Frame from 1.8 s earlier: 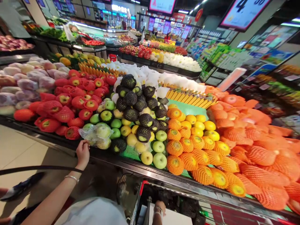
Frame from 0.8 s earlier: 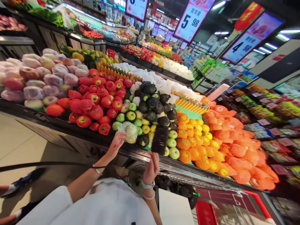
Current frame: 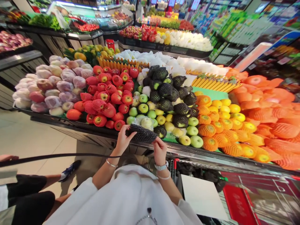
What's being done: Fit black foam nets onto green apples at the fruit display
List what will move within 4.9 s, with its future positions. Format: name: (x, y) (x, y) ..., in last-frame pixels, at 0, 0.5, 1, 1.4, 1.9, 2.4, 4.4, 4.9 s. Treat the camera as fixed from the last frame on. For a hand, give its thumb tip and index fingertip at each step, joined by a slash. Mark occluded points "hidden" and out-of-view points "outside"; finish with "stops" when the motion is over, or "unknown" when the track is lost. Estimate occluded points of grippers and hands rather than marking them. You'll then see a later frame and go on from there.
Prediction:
black foam net: (142, 134) (147, 138) (146, 142) (147, 144) (152, 143) (155, 143) (146, 141) (140, 140)
left hand: (136, 131)/(132, 127) (137, 136)/(137, 136) (142, 149)/(143, 135) (147, 153)/(150, 139) (147, 152)/(146, 145) (144, 148)/(148, 145) (144, 142)/(145, 138) (137, 133)/(137, 134)
right hand: (153, 141)/(150, 139) (153, 142)/(149, 140) (153, 148)/(151, 148) (149, 148)/(146, 149) (153, 143)/(154, 137) (158, 139)/(158, 134) (145, 144)/(142, 141) (142, 147)/(139, 145)

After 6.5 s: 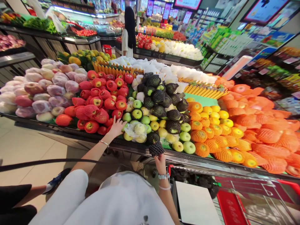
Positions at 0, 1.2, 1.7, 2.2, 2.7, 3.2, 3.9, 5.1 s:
black foam net: (156, 149) hidden (132, 146) (132, 160) (131, 167) (125, 159) (126, 156) (131, 141)
green apple: (124, 126) (121, 135) (123, 141) (121, 162) (120, 171) (114, 164) (119, 159) (128, 142)
left hand: (123, 131)/(127, 123) (117, 138)/(120, 128) (124, 146)/(121, 136) (124, 144)/(128, 145) (128, 152)/(132, 152) (118, 145)/(119, 145) (119, 160)/(124, 149) (115, 148)/(116, 146)

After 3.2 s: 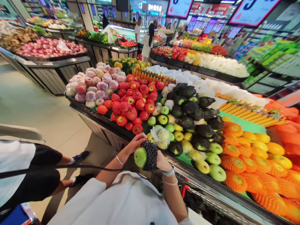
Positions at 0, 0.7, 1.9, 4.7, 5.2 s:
black foam net: (150, 156) (153, 153) (158, 141) (139, 139) (141, 138)
green apple: (142, 156) (148, 153) (156, 141) (139, 139) (141, 138)
left hand: (146, 141)/(146, 142) (147, 154)/(152, 146) (142, 143)/(143, 142) (130, 127)/(135, 127) unknown

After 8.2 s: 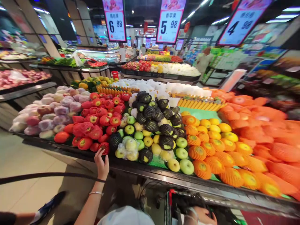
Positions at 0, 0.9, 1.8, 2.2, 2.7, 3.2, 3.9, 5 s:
black foam net: hidden (108, 174) (106, 171) (107, 166) (101, 152) (103, 153) (104, 149) (112, 160)
green apple: (139, 135) (139, 135) (139, 135) (139, 135) (139, 135) (139, 135) (124, 150) (115, 160)
left hand: (107, 156)/(105, 150) (101, 174)/(103, 166) (97, 170)/(102, 171) (101, 172)/(104, 162) (97, 152)/(103, 150) (96, 153)/(102, 151) (96, 153)/(97, 147) (104, 164)/(107, 154)

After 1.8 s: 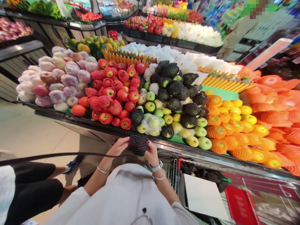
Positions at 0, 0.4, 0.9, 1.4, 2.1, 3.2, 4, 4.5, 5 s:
black foam net: (139, 144) (138, 140) (123, 127) (126, 128) (131, 124) (143, 135) (138, 136) (128, 136) (135, 131)
green apple: (159, 113) (159, 113) (159, 113) (159, 112) (154, 126) (147, 135) (138, 136) (130, 135) (135, 131)
left hand: (131, 143)/(134, 144) (132, 145)/(131, 136) (119, 126)/(125, 125) (119, 127)/(125, 125) (124, 127)/(123, 122) (142, 139)/(141, 130) (139, 136)/(142, 128) (122, 129)/(125, 128) (130, 137)/(123, 123)
right hand: (140, 148)/(139, 146) (139, 146)/(139, 134) (162, 113)/(162, 110) (158, 113)/(160, 109) (162, 125)/(154, 122) (152, 131)/(146, 129) (146, 132)/(138, 132) (126, 148)/(132, 127) (143, 127)/(139, 123)

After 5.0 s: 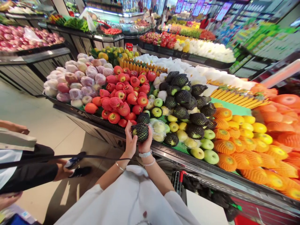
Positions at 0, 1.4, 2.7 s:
left hand: (136, 136)/(131, 123) (136, 131)/(138, 131) (133, 126)/(128, 114)
right hand: (149, 129)/(145, 126) (142, 139)/(138, 135) unknown

